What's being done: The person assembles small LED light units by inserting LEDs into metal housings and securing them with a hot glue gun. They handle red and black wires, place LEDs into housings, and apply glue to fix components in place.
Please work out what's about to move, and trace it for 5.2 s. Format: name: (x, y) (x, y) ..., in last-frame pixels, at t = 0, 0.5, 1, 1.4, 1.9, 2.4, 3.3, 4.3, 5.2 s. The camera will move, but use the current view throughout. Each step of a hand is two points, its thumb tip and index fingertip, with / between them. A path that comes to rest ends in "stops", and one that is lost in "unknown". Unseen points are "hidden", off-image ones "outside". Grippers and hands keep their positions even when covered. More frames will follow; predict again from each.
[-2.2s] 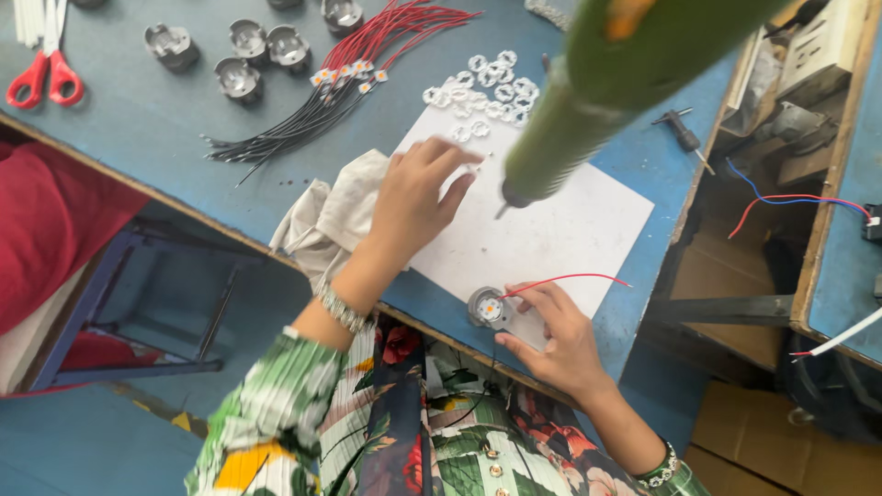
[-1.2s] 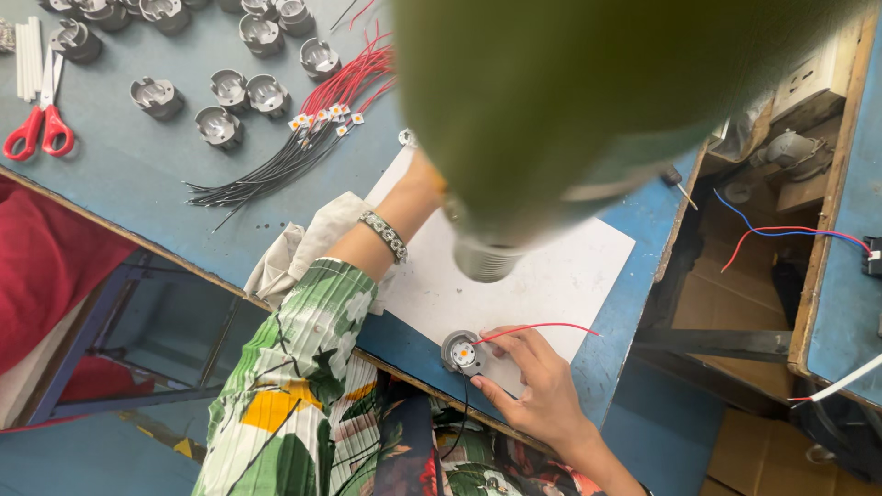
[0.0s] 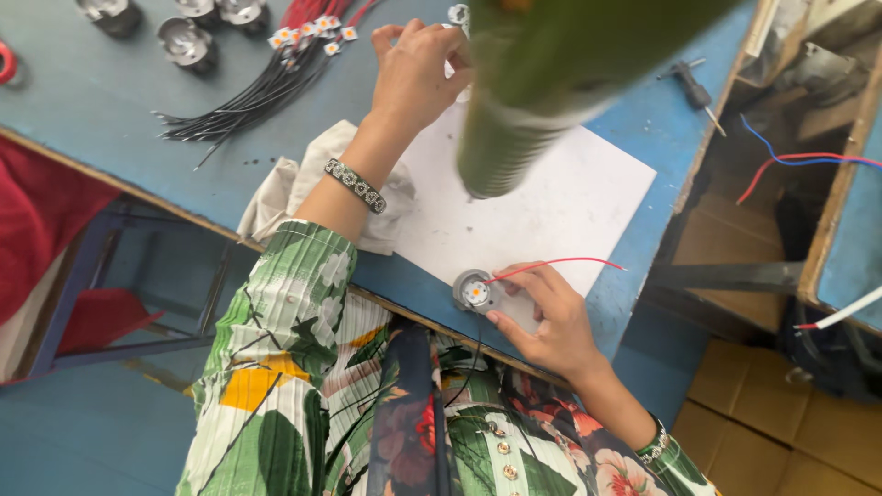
green electric screwdriver: (565, 62) (565, 62) (565, 62) (565, 62) (565, 62) (565, 62) (565, 62) (565, 62) (669, 44)
left hand: (469, 70)/(466, 61) (484, 66)/(491, 69) (485, 63)/(495, 41) (480, 55)/(488, 54) (492, 77)/(490, 71) (510, 41)/(480, 58) (385, 168)/(375, 147) (446, 124)/(442, 118) (445, 262)/(427, 234)
right hand: (493, 316)/(501, 278) (486, 319)/(496, 279) (487, 320)/(497, 282) (486, 317)/(498, 281) (488, 314)/(499, 275) (489, 314)/(497, 279) (495, 315)/(500, 283) (568, 279)/(566, 276) (689, 100)/(648, 81)

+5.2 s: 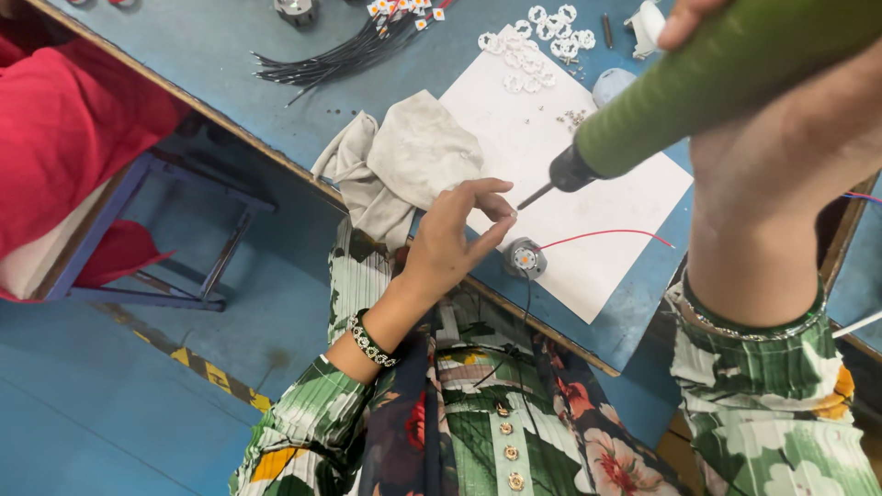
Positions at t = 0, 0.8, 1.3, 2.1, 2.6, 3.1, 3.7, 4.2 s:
green electric screwdriver: (730, 69) (748, 132) (751, 136) (755, 150) (751, 181) (743, 226) (735, 228) (730, 231)
tiny metal screw: (515, 211) (516, 222) (520, 229) (520, 223) (525, 239) hidden hidden hidden
left hand: (508, 220)/(503, 186) (510, 229)/(507, 187) (512, 226)/(514, 188) (517, 223)/(509, 183) (507, 269)/(502, 237) (498, 280)/(509, 261) (503, 258)/(509, 265) (509, 261)/(514, 269)
right hand: (799, 51)/(758, 45) (844, 148)/(776, 94) (868, 180)/(775, 94) outside/(784, 104) outside/(781, 136) (863, 324)/(775, 159) (817, 331)/(738, 173) (819, 313)/(718, 188)

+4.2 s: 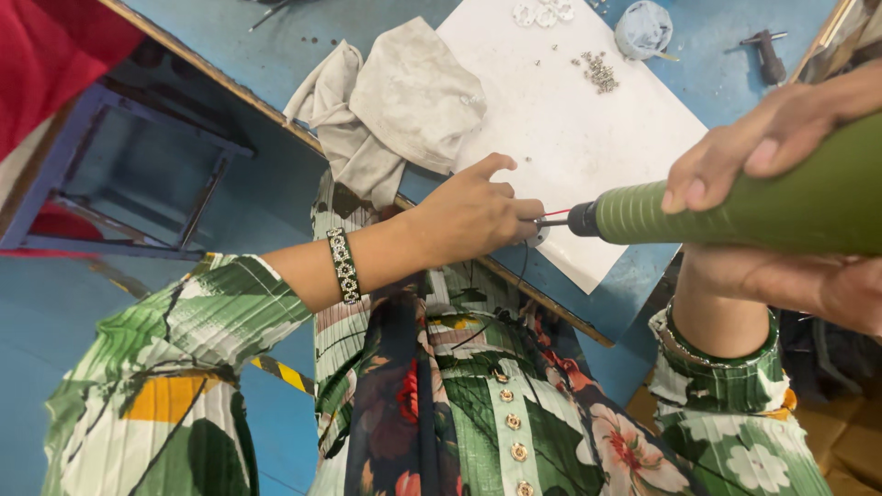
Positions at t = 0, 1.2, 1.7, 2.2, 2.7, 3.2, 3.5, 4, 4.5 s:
green electric screwdriver: (765, 207) hidden hidden hidden (801, 250) (784, 206) (780, 210) (779, 211) (762, 246)
tiny metal screw: (528, 158) (528, 158) (528, 158) (530, 171) (533, 186) (532, 205) (533, 207) hidden hidden
left hand: (519, 230)/(524, 239) (511, 222)/(527, 195) (531, 156)/(533, 143) (516, 159)/(521, 154) (523, 188)/(528, 179) (519, 209)/(531, 199) (519, 209)/(532, 200) (506, 214)/(514, 149) (521, 253)/(537, 186)

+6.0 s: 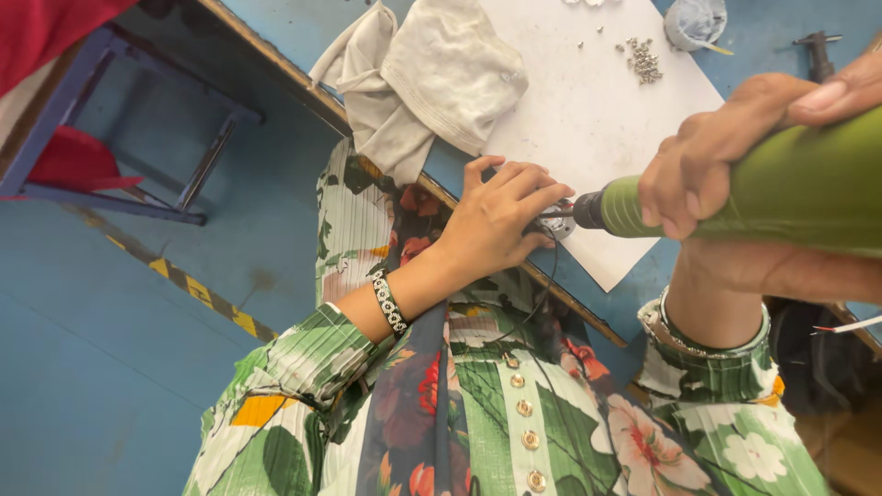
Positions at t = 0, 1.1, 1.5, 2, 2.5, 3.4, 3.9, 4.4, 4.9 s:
green electric screwdriver: (772, 193) (858, 277) (837, 270) (816, 256) (866, 166) (874, 91) (880, 40) stops
grey metal LED housing with red and black wires: (554, 220) (569, 241) (565, 243) (552, 251) (525, 194) (527, 193) (532, 199) (531, 206) (533, 216)
left hand: (543, 247)/(567, 194) (572, 277)/(589, 212) (570, 280)/(582, 216) (567, 279)/(575, 216) (542, 218)/(542, 175) (546, 199)/(544, 185) (516, 177)/(532, 161) (504, 217)/(489, 216) (523, 218)/(512, 214)
right hand: outside/(755, 135) outside outside outside/(870, 231) outside/(850, 147) (536, 231)/(562, 179) (504, 226)/(541, 170) (508, 227)/(542, 175) (510, 231)/(544, 196)

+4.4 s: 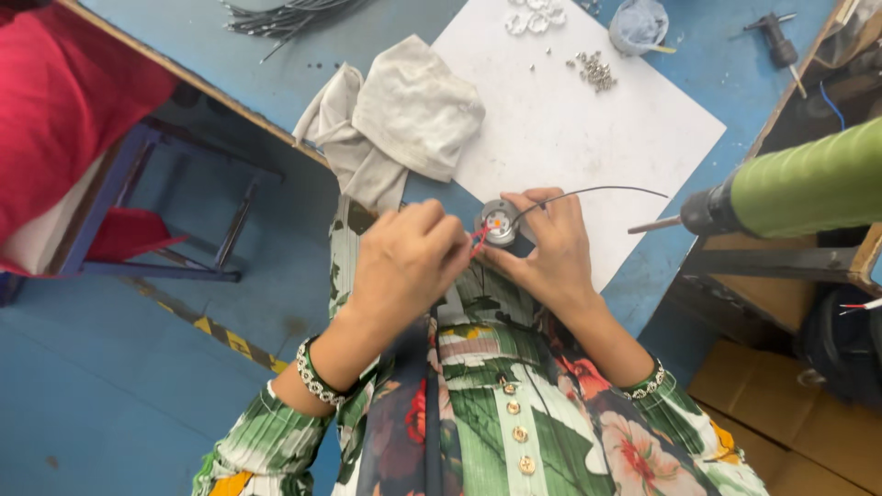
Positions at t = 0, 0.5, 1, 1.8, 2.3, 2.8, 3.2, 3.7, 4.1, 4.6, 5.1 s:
grey metal LED housing with red and black wires: (498, 226) (500, 235) (494, 235) (489, 237) (488, 232) (494, 222) (491, 215) (492, 207) (479, 226) (437, 245) (418, 262)
left hand: (469, 241)/(452, 242) (487, 239)/(473, 238) (473, 285)/(478, 269) (468, 255)/(458, 251) (477, 252)/(466, 250) (489, 231)/(477, 234) (487, 212)/(477, 213) (508, 246)/(495, 168) (493, 250)/(482, 183) (452, 270)/(439, 224) (427, 289)/(426, 245)
right hand: (484, 246)/(508, 193) (486, 250)/(513, 213) (474, 254)/(510, 214) (481, 252)/(504, 211) (481, 246)/(504, 201) (484, 240)/(506, 183) (496, 240)/(506, 199) (520, 204)/(515, 196) (532, 231)/(524, 225) (541, 259)/(537, 253) (560, 287)/(568, 284)

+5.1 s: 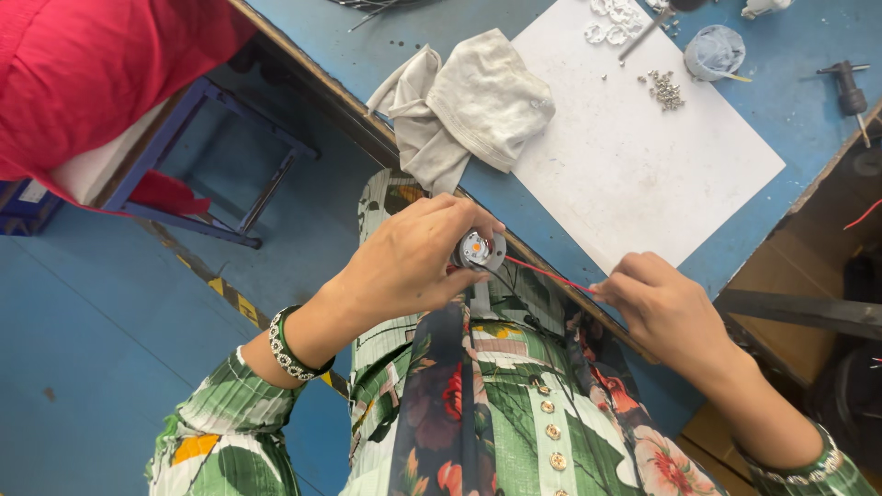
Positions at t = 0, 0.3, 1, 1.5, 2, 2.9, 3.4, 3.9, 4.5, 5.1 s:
grey metal LED housing with red and black wires: (478, 249) (478, 259) (560, 232) (557, 241) stops
left hand: (481, 278)/(491, 234) (484, 285)/(489, 237) (578, 251)/(573, 204) (577, 266)/(568, 211) (548, 284)/(577, 224) (573, 273)/(561, 218) (577, 267)/(558, 219) stops
right hand: (601, 297)/(609, 296) (635, 289)/(632, 283) (634, 233)/(618, 219) (631, 245)/(620, 272) (622, 252)/(613, 282) (587, 281)/(604, 304) (587, 281)/(608, 306) (583, 283)/(604, 306) (577, 274)/(593, 291) (573, 273)/(586, 287)

